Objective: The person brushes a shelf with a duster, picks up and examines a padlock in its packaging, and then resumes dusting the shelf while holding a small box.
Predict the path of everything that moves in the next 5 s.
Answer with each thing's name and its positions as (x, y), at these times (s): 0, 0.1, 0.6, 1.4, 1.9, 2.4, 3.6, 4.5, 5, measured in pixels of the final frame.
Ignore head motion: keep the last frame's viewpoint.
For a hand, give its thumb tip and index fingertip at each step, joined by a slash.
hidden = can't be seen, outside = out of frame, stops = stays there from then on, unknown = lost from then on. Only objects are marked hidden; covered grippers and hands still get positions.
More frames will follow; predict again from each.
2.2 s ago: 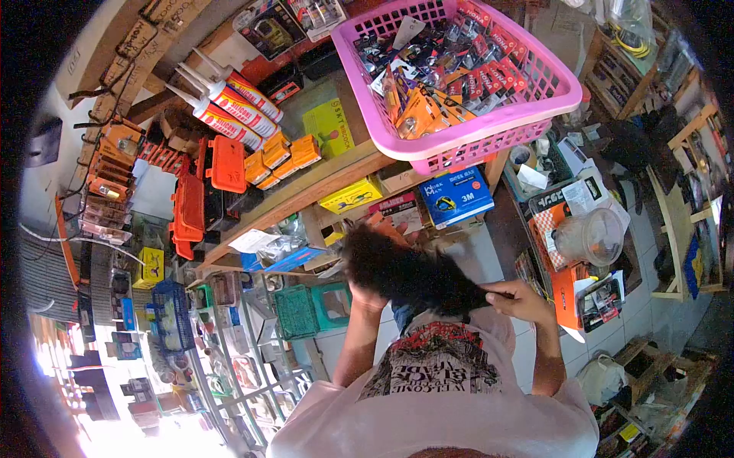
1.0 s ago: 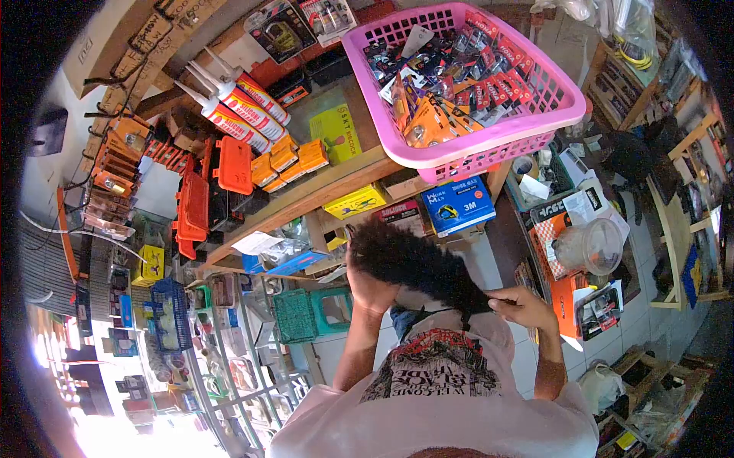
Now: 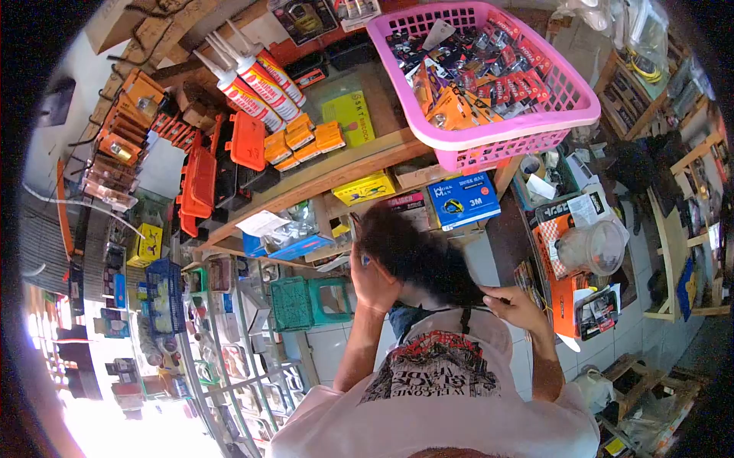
black feather duster with pink handle: (427, 261) (416, 279) (404, 290) (339, 301) (305, 341) (266, 370) (239, 338) (246, 326) (245, 312)
orange-carded brass padlock pack: (365, 254) (361, 255) (345, 257) (279, 349) (230, 357) (214, 378) hidden (209, 310) hidden
left hand: (363, 239)/(388, 224) (360, 242)/(384, 225) (326, 264)/(354, 242) (251, 361)/(257, 322) (218, 378)/(211, 346) (213, 399)/(203, 372) (190, 360)/(187, 331) (195, 327)/(199, 302) (193, 317)/(199, 293)
right hand: (485, 306)/(477, 292) (482, 307)/(473, 294) (473, 295)/(462, 289) (403, 311)/(396, 307) (356, 331)/(354, 331) (295, 347)/(292, 347) (267, 339)/(276, 343) (277, 324)/(280, 323) (279, 315)/(282, 313)

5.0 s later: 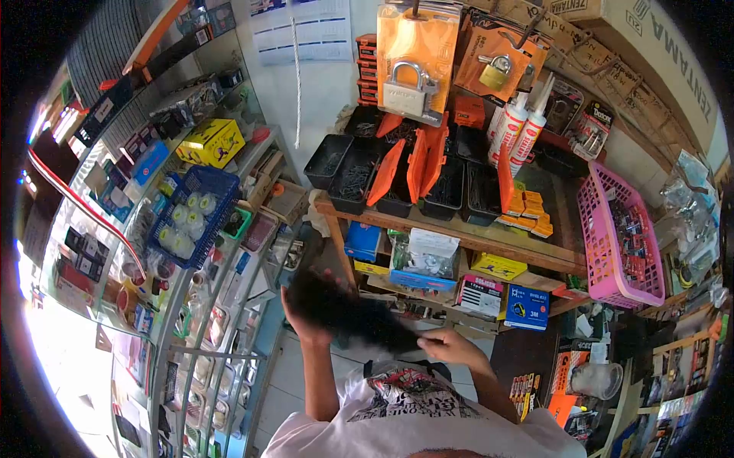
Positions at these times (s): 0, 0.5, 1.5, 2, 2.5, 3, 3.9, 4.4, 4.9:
black feather duster with pink handle: (358, 319) (369, 313) (363, 344) (369, 343) (388, 343) (517, 259) (583, 222) (580, 218) (632, 268)
orange-carded brass padlock pack: hidden hidden (328, 289) (336, 283) (352, 278) (350, 288) (343, 292) (342, 295) (426, 263)
left hand: (282, 287)/(312, 265) (287, 285)/(314, 264) (290, 285)/(319, 266) (299, 280)/(332, 262) (317, 272)/(347, 256) (318, 272)/(353, 262) (314, 278)/(344, 267) (311, 282)/(341, 272) (404, 239)/(430, 231)
right hand: (417, 345)/(411, 343) (423, 340)/(416, 334) (420, 351)/(413, 342) (423, 350)/(414, 340) (434, 346)/(423, 344) (516, 329)/(507, 323) (564, 261)/(568, 252) (551, 271)/(568, 247) (434, 308)/(443, 271)

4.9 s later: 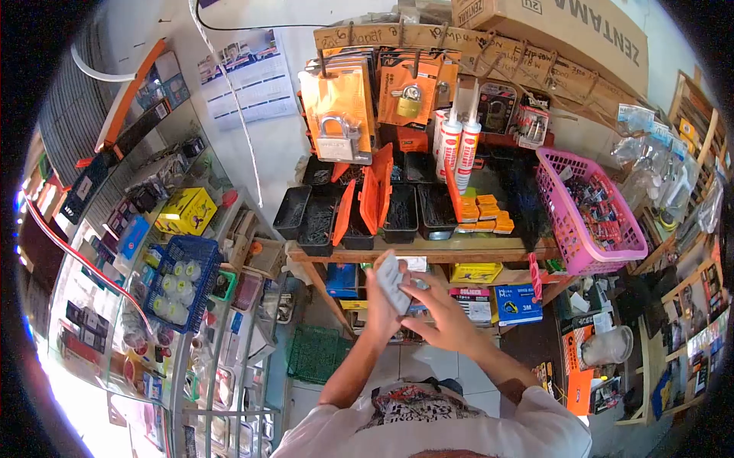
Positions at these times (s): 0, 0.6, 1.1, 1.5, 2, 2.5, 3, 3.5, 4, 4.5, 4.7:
orange-carded brass padlock pack: (392, 284) (467, 246) (550, 238) (603, 205) (602, 176) (587, 170) (580, 160) (532, 142) (487, 102) (475, 111) (469, 107)
left hand: (370, 268)/(391, 255) (447, 259)/(450, 228) (572, 131)/(563, 89) (588, 149)/(600, 112) (522, 105)/(523, 95) (521, 100)/(520, 85) (489, 85)/(481, 74) (476, 79)/(469, 68) (480, 104)/(467, 84) (473, 110)/(463, 86) (439, 136)/(433, 112)
right hand: (409, 321)/(407, 286) (474, 261)/(462, 246) (562, 252)/(547, 236) (617, 221)/(601, 200) (619, 194)/(601, 174) (607, 187)/(587, 166) (601, 181)/(579, 157) (561, 160)/(539, 140) (515, 107)/(495, 110) (496, 115)/(480, 121) (487, 118)/(476, 119)

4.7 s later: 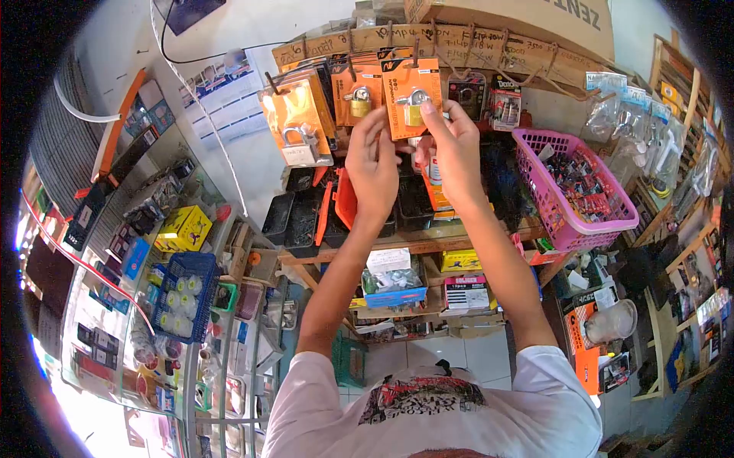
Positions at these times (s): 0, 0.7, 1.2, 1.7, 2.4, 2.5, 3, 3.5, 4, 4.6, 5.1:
black feather duster with pink handle: (502, 183) (502, 183) (502, 183) (502, 183) (502, 183) (502, 183) (502, 183) (502, 183) (545, 168) (544, 202) (535, 302)
orange-carded brass padlock pack: (413, 98) (399, 80) stops
orange-carded padlock pack: hidden hidden hidden hidden (598, 196) (596, 201) (621, 185) (507, 314) (455, 327) (438, 327) (489, 293)
orange-carded padlock pack: hidden hidden hidden hidden (583, 180) (581, 185) (569, 197) stops
left hand: (388, 130)/(380, 109) (385, 149)/(375, 126) (447, 301)/(453, 296) (500, 347)/(498, 337) (536, 320)/(536, 321) (532, 311)/(531, 314) (517, 309)/(522, 315) (485, 295)/(519, 320) (433, 306)/(471, 322) (421, 306)/(456, 319) (470, 284)/(494, 279)
right hand: (427, 106)/(421, 108) (409, 97)/(413, 96) (560, 250)/(551, 242) (612, 191)/(606, 196) (605, 186)/(609, 191) (604, 187)/(610, 193) (636, 181)/(634, 186) (522, 291)/(523, 291) (526, 233)/(509, 242) (516, 286)/(507, 285) (526, 353)/(516, 344)

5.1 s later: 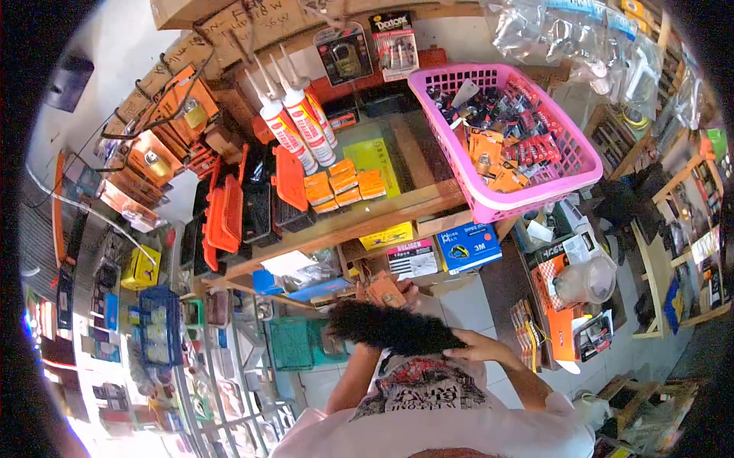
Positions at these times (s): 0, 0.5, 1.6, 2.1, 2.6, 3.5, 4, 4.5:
black feather duster with pink handle: (401, 330) (437, 295) (476, 300) (465, 285) (472, 288) (467, 294) (469, 297) (466, 305)
orange-carded padlock pack: (387, 291) (404, 298) hidden (433, 287) (433, 280) hidden hidden hidden
left hand: (362, 284)/(392, 272) (382, 283)/(402, 264) (412, 263)/(448, 249) (409, 266)/(439, 251) (416, 266)/(447, 254) (424, 277)/(451, 264) (435, 283)/(447, 266) (412, 281)/(441, 264)
right hand: (446, 353)/(438, 339) (486, 334)/(476, 317) (529, 323)/(521, 308) (516, 318)/(508, 303) (520, 326)/(513, 312) (529, 310)/(521, 297) (525, 316)/(517, 305) (525, 316)/(517, 307)

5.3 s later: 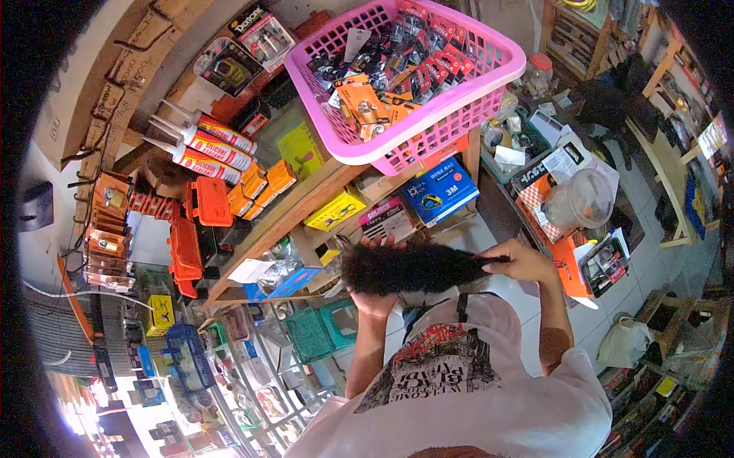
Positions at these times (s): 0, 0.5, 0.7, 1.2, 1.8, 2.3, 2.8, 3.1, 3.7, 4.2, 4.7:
black feather duster with pink handle: (422, 268) (421, 280) (420, 289) (415, 288) (415, 271) (418, 267) (417, 258) (414, 255) (411, 258) (407, 254) (409, 272)
right hand: (486, 270)/(477, 261) (488, 271)/(477, 263) (487, 276)/(476, 267) (477, 275)/(468, 270) (479, 270)/(474, 268) (480, 273)/(475, 268) (481, 274)/(474, 268) (478, 273)/(471, 269) (475, 261)/(470, 259) (474, 261)/(468, 257) (471, 271)/(468, 269)

